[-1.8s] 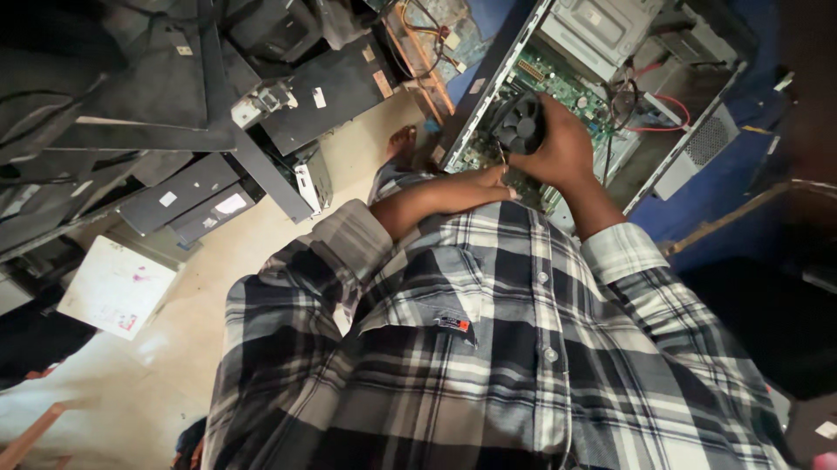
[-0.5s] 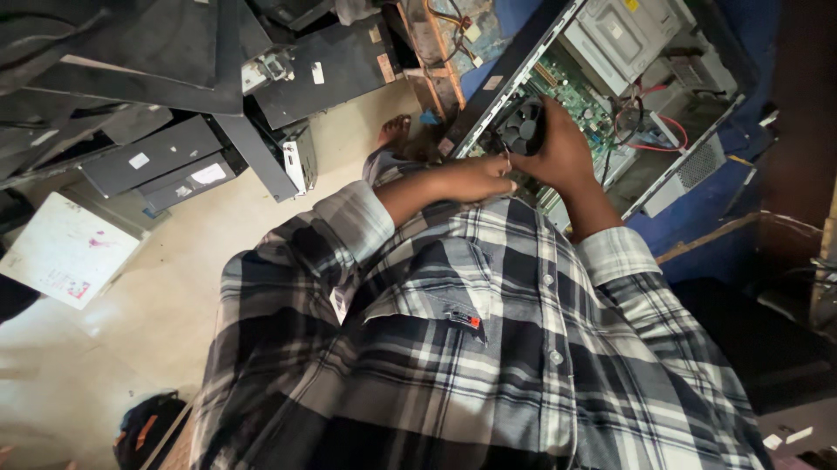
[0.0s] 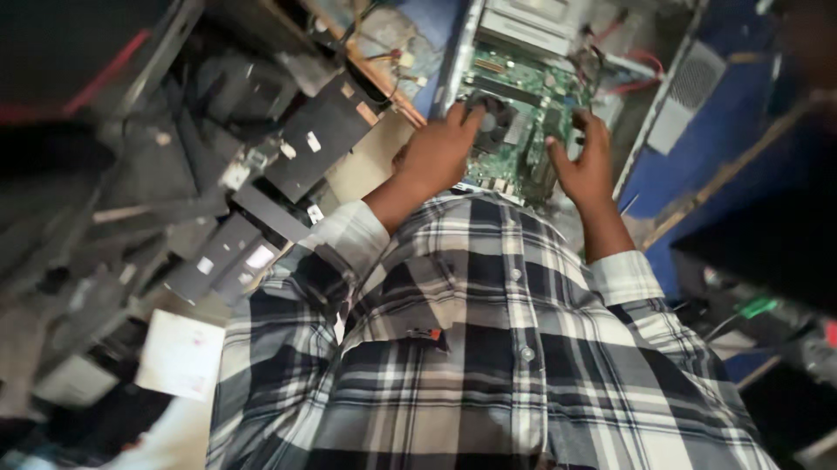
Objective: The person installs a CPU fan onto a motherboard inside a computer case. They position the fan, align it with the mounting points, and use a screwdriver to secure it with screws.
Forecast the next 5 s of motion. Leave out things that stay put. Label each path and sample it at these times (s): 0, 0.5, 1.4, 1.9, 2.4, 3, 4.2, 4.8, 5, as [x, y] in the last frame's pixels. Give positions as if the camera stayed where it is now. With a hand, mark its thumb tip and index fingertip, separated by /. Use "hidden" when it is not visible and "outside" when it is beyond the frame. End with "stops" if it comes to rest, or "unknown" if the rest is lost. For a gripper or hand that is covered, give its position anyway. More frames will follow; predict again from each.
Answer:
black CPU cooling fan: [489, 120] [482, 134] [471, 138] [470, 142] [472, 140] [477, 142] [472, 141] [474, 136] [472, 131]
left hand: [458, 152]/[478, 107] [457, 161]/[491, 97] [450, 160]/[482, 107] stops
right hand: [551, 142]/[577, 111] [573, 187]/[593, 176] [572, 192]/[581, 190] [569, 193]/[578, 191] [571, 194]/[578, 193] [575, 196]/[580, 197] [577, 194]/[581, 196] [582, 235]/[604, 240] [583, 233]/[592, 239]

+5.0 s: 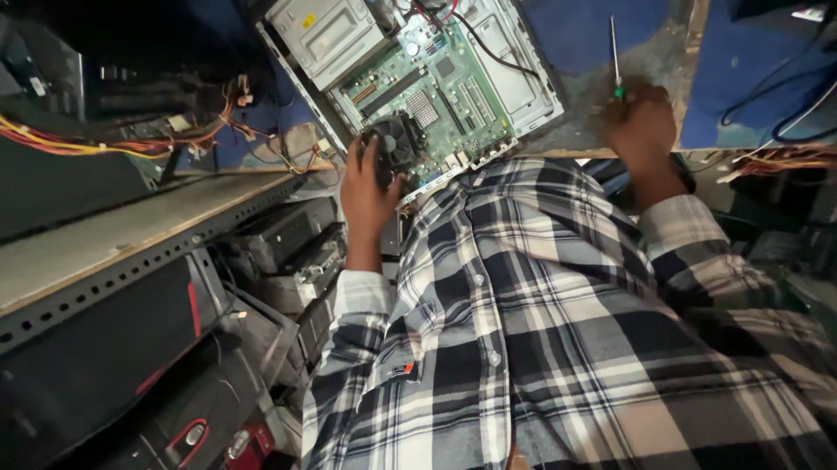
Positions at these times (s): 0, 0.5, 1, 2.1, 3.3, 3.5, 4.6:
green-handled screwdriver: [619, 89] [550, 53] [428, 121] hidden hidden hidden hidden
left hand: [404, 179]/[373, 136] [412, 162]/[374, 138] [401, 163]/[366, 122] [394, 170]/[367, 134] [415, 158]/[399, 141] [427, 163]/[412, 144] [416, 151]/[415, 141]
right hand: [614, 93]/[633, 87] [550, 67]/[561, 43] [428, 133]/[418, 101] [376, 167]/[415, 141] [404, 185]/[391, 160] [410, 185]/[424, 151] [430, 160]/[425, 150]

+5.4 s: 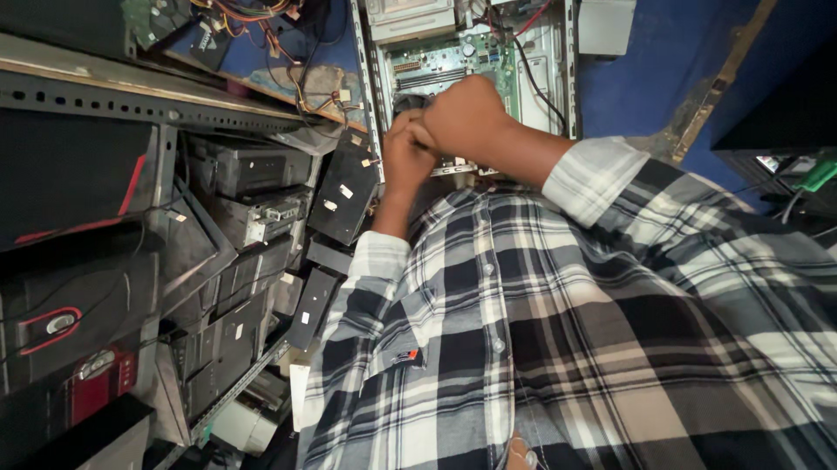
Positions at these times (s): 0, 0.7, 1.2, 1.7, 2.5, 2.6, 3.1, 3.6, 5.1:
green-handled screwdriver: hidden hidden hidden [403, 119] [361, 61] [362, 67] [356, 86] [363, 81] [342, 70]
left hand: [433, 138]/[436, 135] [432, 136]/[436, 129] [439, 139]/[434, 122] [414, 128]/[406, 104] [366, 82]/[365, 68] [367, 85]/[369, 68] [369, 95]/[361, 66] [370, 94]/[368, 71] [371, 77]/[353, 42]
right hand: [422, 137]/[449, 130] [420, 139]/[445, 124] [418, 127]/[457, 124] [404, 129]/[382, 100] [347, 77]/[338, 44] [350, 83]/[338, 54] [344, 69]/[385, 63] [357, 69]/[381, 54] [332, 84]/[338, 63]

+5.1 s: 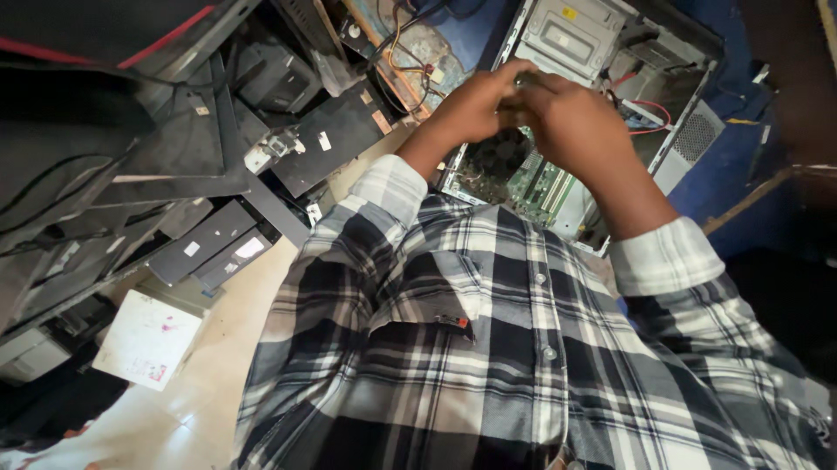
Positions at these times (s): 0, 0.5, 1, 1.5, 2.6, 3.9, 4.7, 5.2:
green-handled screwdriver: [515, 101] [518, 103] [532, 107] [520, 101] [516, 102] [518, 118] hidden hidden
left hand: [525, 120]/[531, 77] [518, 116]/[536, 73] [523, 123]/[539, 77] [521, 121]/[532, 91] [511, 116]/[515, 99] [508, 136]/[515, 98] [496, 144]/[461, 94] [497, 144]/[462, 95]
right hand: [517, 118]/[529, 100] [521, 117]/[530, 94] [525, 115]/[536, 99] [518, 111]/[521, 96] [518, 122]/[531, 93] [535, 126]/[536, 113] [514, 132]/[532, 112] [519, 137]/[538, 112]

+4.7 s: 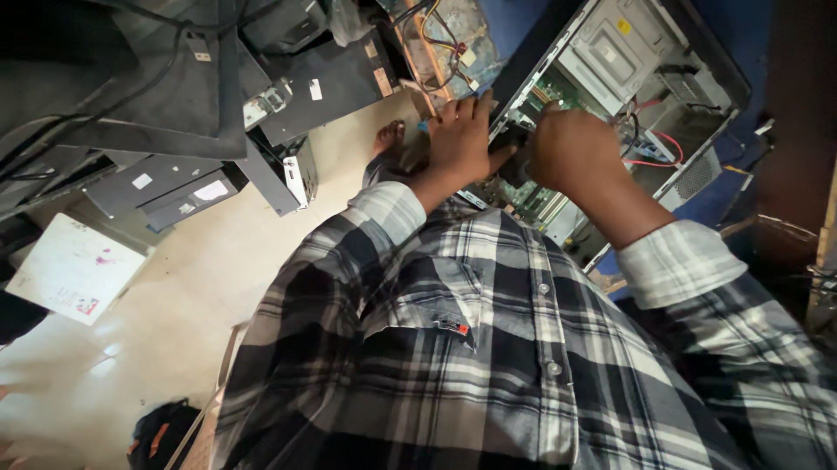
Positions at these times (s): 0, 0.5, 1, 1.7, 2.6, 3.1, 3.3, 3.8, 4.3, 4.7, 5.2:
black CPU cooling fan: [514, 154] [511, 157] [514, 157] [518, 153] [522, 173] [526, 172] [532, 170] [539, 159] [534, 154] stops
green-handled screwdriver: hidden hidden hidden hidden [578, 214] [587, 208] [593, 200] [630, 185] [610, 138] [621, 125] [628, 144]
left hand: [510, 151]/[487, 90] [511, 151]/[488, 91] [512, 149]/[490, 89] [515, 151]/[494, 91] [488, 183]/[533, 137] [490, 188]/[531, 138] [487, 193]/[523, 131] [496, 175]/[502, 140] [495, 171]/[501, 138] [504, 184]/[500, 127] [510, 171]/[498, 132]
right hand: [535, 148]/[557, 130] [537, 152]/[561, 130] [534, 158]/[561, 148] [545, 125]/[568, 122] [580, 219]/[582, 231] [580, 211]/[588, 208] [587, 211]/[604, 196] [618, 185]/[651, 176] [593, 144]/[635, 125] [606, 131]/[646, 104] [610, 146]/[647, 130]

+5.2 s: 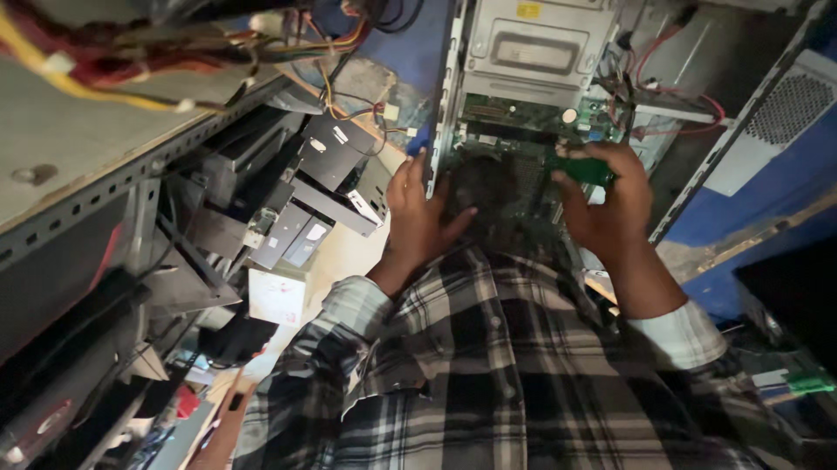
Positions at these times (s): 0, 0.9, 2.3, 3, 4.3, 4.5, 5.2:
green-handled screwdriver: [575, 168] [575, 182] [510, 216] [482, 195] hidden hidden hidden
left hand: [473, 212]/[447, 177] [477, 219]/[456, 168] [480, 216]/[463, 193] [485, 214]/[471, 193] [469, 208]/[467, 187] [469, 208]/[468, 187] [467, 209]/[463, 192]
right hand: [559, 170]/[589, 149] [550, 179]/[565, 168] [478, 208]/[488, 198] [454, 194]/[463, 184] [483, 189]/[497, 182] [477, 198]/[473, 168] [499, 172]/[499, 148]

